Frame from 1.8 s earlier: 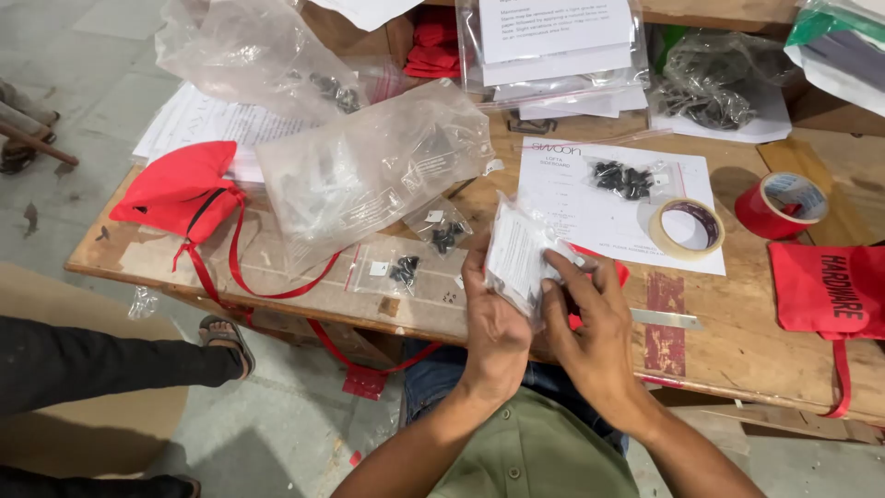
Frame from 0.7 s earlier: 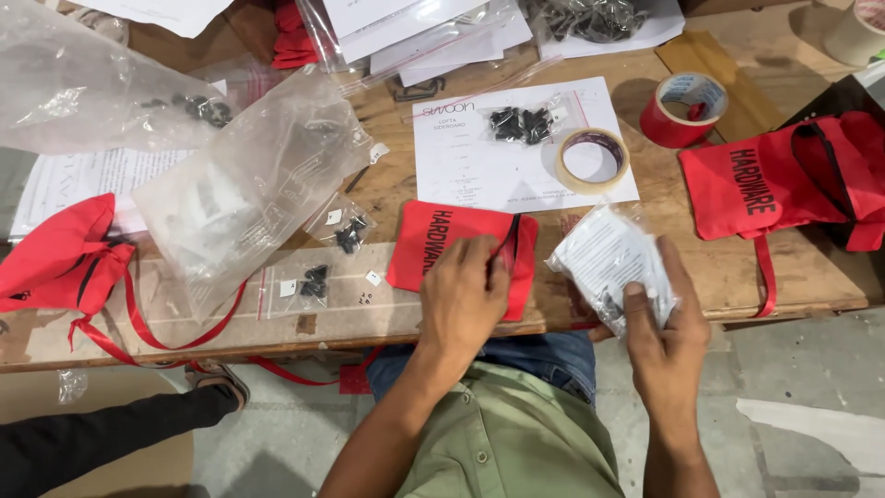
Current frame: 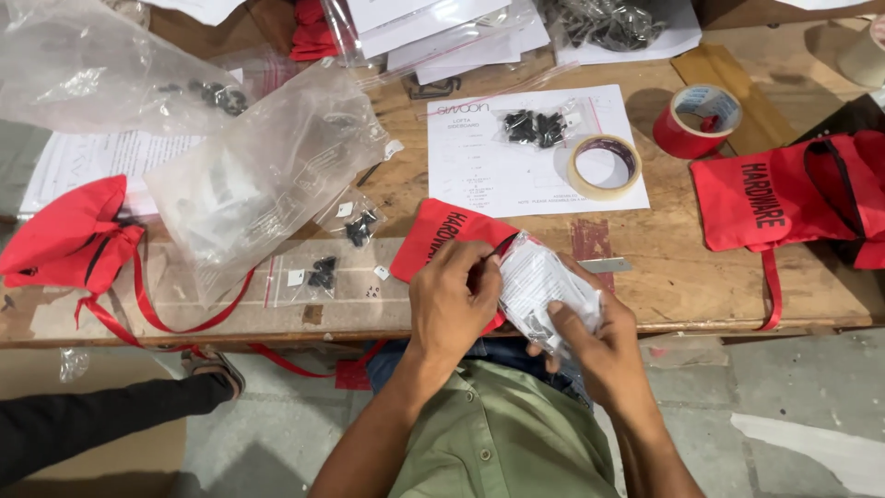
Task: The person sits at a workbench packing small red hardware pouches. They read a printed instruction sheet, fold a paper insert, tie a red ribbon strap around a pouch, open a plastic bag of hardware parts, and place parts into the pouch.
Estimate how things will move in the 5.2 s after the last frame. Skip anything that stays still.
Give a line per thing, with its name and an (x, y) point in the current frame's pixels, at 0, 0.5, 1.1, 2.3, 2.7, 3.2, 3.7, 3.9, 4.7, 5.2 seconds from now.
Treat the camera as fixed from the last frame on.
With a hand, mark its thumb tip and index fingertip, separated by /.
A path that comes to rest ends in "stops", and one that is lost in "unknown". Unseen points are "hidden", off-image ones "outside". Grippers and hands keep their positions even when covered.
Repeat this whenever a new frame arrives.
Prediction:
clear plastic packet with white leaflet: (546, 293) (536, 294) (530, 294) (522, 312) (512, 294) hidden hidden hidden hidden hidden
red HARDWARE zip pouch: (454, 243) (441, 250) (440, 263) (445, 261) (452, 255) (478, 257) (483, 249) (477, 245) (470, 250) (470, 250)
left hand: (492, 259)/(489, 250) (481, 278)/(479, 265) (489, 326)/(482, 294) (460, 332)/(445, 301) (481, 323)/(469, 290) (507, 305)/(513, 278) (479, 245)/(481, 216) (482, 239)/(479, 202) (414, 318)/(378, 269) unknown
right hand: (554, 307)/(557, 261) (539, 296)/(541, 270) (532, 300)/(544, 277) (525, 329)/(520, 324) (512, 302)/(493, 294) (518, 304)/(507, 309) (507, 268)/(511, 266) (503, 261)/(511, 263) (595, 320)/(599, 305) (591, 330)/(592, 314)

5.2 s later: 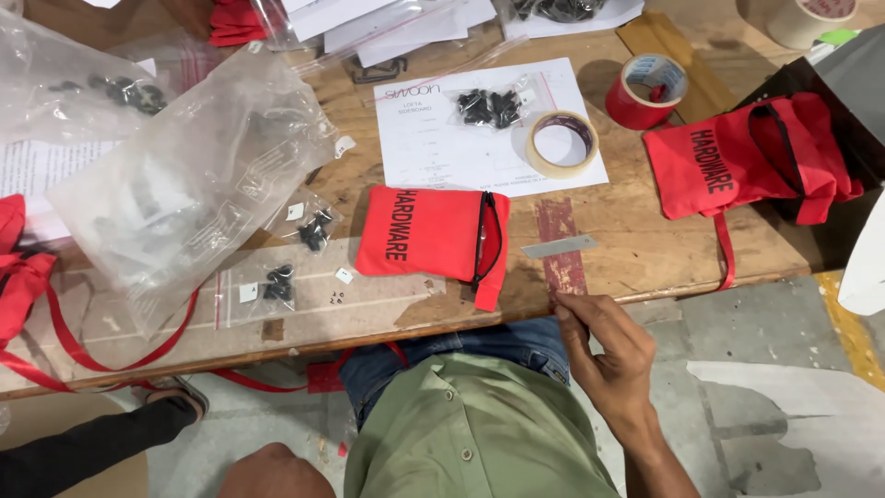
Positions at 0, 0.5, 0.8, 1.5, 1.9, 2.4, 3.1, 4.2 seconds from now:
red HARDWARE zip pouch: (433, 238) (433, 238) (433, 238) (426, 250) (425, 253) (421, 266) stops
beige tape roll: (561, 144) (561, 144) (561, 144) (538, 153) (629, 159) stops
right hand: (564, 309)/(564, 293) (550, 323)/(549, 305) (529, 328)/(529, 312) (514, 194)/(523, 139) (613, 195)/(622, 173) (476, 207)/(484, 164) (481, 171)/(492, 148) (466, 133)/(463, 126)

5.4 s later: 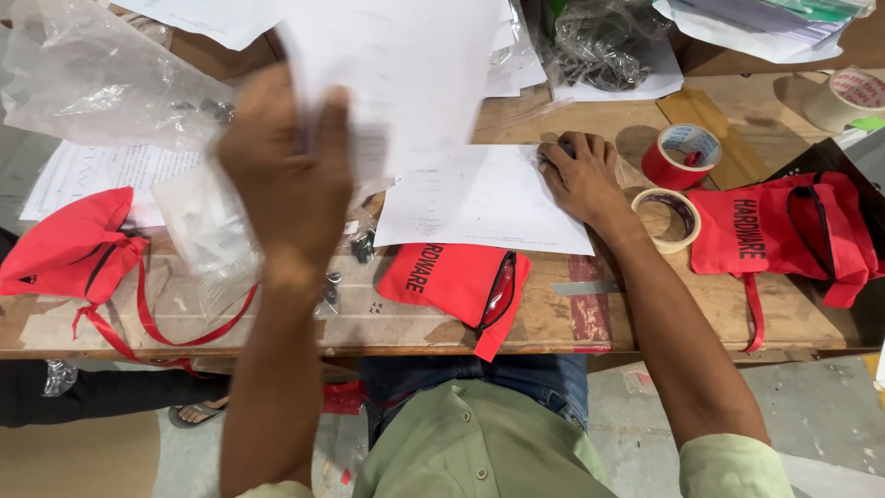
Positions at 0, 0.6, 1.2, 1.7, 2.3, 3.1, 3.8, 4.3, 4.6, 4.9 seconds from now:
printed Swoon assembly sheet: (484, 198) (450, 211) stops
printed Swoon assembly sheet: (394, 76) (275, 244) (333, 245) (331, 246) (329, 245) (326, 244) (214, 241) (211, 214) (330, 111) (360, 115)
printed Swoon care text sheet: (501, 28) (501, 28) (501, 28) (501, 28) (344, 15) (325, 22) (86, 274) (276, 216) (422, 136) (416, 169)
left hand: (344, 99)/(335, 96) (224, 309)/(191, 303) (291, 321)/(266, 311) (295, 320)/(270, 312) (296, 319)/(270, 310) (294, 319)/(273, 310) (248, 319)/(259, 295) (255, 298)/(244, 286) (312, 190)/(296, 169) (370, 171)/(353, 147)
right hand: (542, 171)/(541, 151) (473, 110)/(459, 101) (450, 109)/(425, 68) (399, 92)/(392, 63) (404, 64)/(415, 54) (405, 61)/(411, 70) (245, 295)/(207, 245) (397, 181)/(397, 150) (511, 130)/(524, 93) (542, 155)/(552, 114)

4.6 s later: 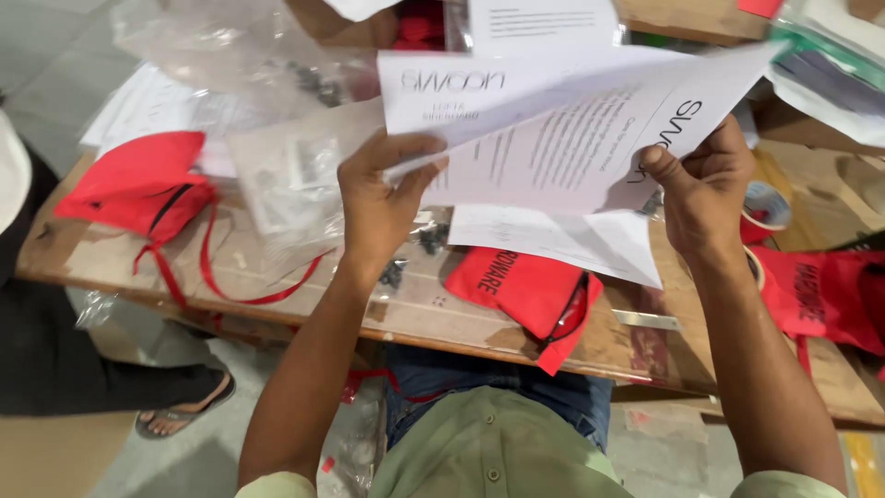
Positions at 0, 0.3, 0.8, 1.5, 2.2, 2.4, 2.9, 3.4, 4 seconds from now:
printed Swoon assembly sheet: (484, 94) (511, 105) (495, 84) (558, 92) (668, 204) (746, 226) (694, 216) (681, 156) (667, 183)
printed Swoon care text sheet: (588, 138) (596, 173) (610, 169) (693, 174) outside (863, 65) hidden hidden hidden
left hand: (441, 168)/(432, 144) (503, 161)/(496, 134) (503, 139)/(484, 130) (556, 145)/(535, 137) (522, 190)/(521, 174) (549, 176)/(549, 139) (582, 178)/(564, 139) (567, 132)/(512, 77) (577, 129)/(576, 113)
right hand: (649, 150)/(672, 118) (661, 181)/(680, 143) (675, 184)/(696, 154) (754, 207)/(854, 179) outside outside (837, 222)/(800, 206) (733, 196)/(750, 166) (735, 206)/(759, 171)

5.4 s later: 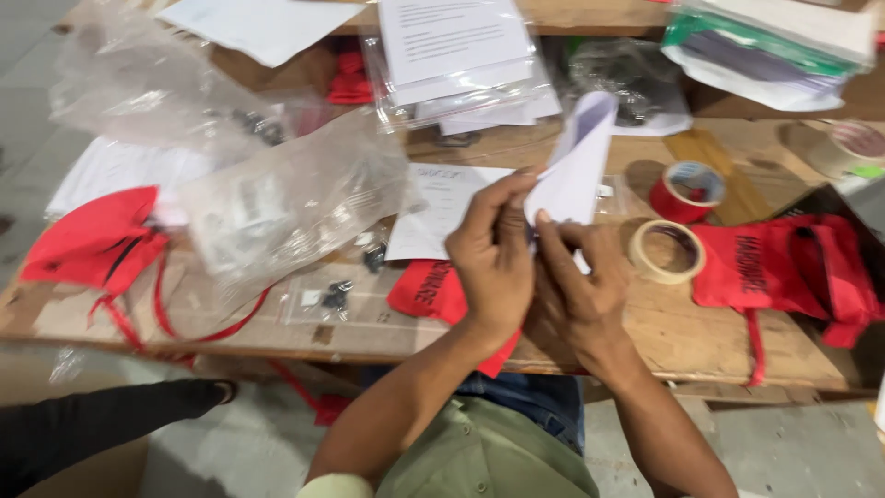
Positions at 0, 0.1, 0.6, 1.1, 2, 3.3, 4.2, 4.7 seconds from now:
printed Swoon assembly sheet: (574, 173) (570, 171) (573, 177) (570, 181) (561, 262) (489, 349) (550, 328) (512, 292)
printed Swoon care text sheet: (574, 173) (570, 171) (573, 177) (570, 181) (561, 262) (489, 349) (550, 328) (512, 292)
left hand: (523, 196)/(528, 179) (522, 201)/(528, 180) (508, 231)/(523, 192) (521, 236)/(525, 192) (485, 232)/(508, 194) (426, 293)/(403, 298) (476, 335)/(481, 326) (449, 312)/(472, 312)
right hand: (545, 255)/(543, 218) (537, 261)/(536, 223) (527, 259)/(532, 223) (520, 268)/(528, 233) (627, 242)/(634, 234) (552, 381)/(562, 367) (624, 336)/(668, 296) (556, 415)/(582, 359)

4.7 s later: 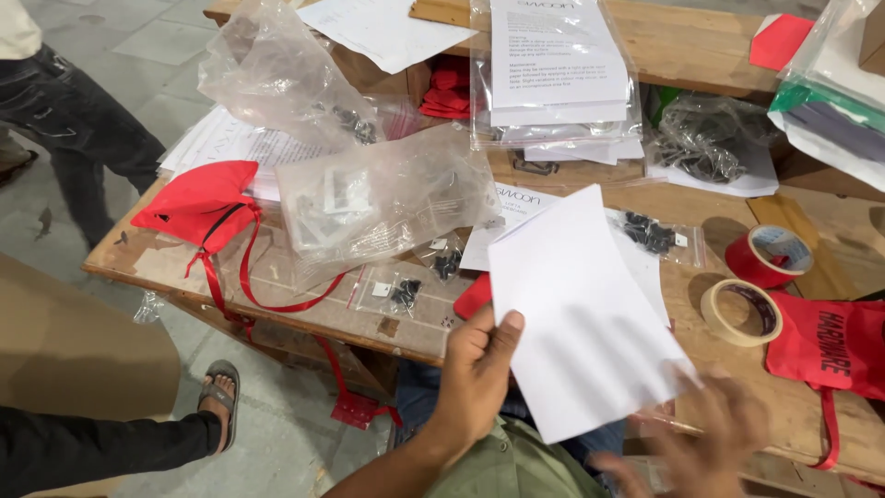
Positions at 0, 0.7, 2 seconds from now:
printed Swoon assembly sheet: (584, 313) (610, 395) (613, 426)
printed Swoon care text sheet: (584, 313) (610, 395) (613, 426)
left hand: (520, 320)/(538, 325) (596, 382)/(616, 351) (594, 419)/(584, 417)
right hand: (619, 436)/(656, 386) (625, 384)/(637, 351) (612, 403)/(618, 382)

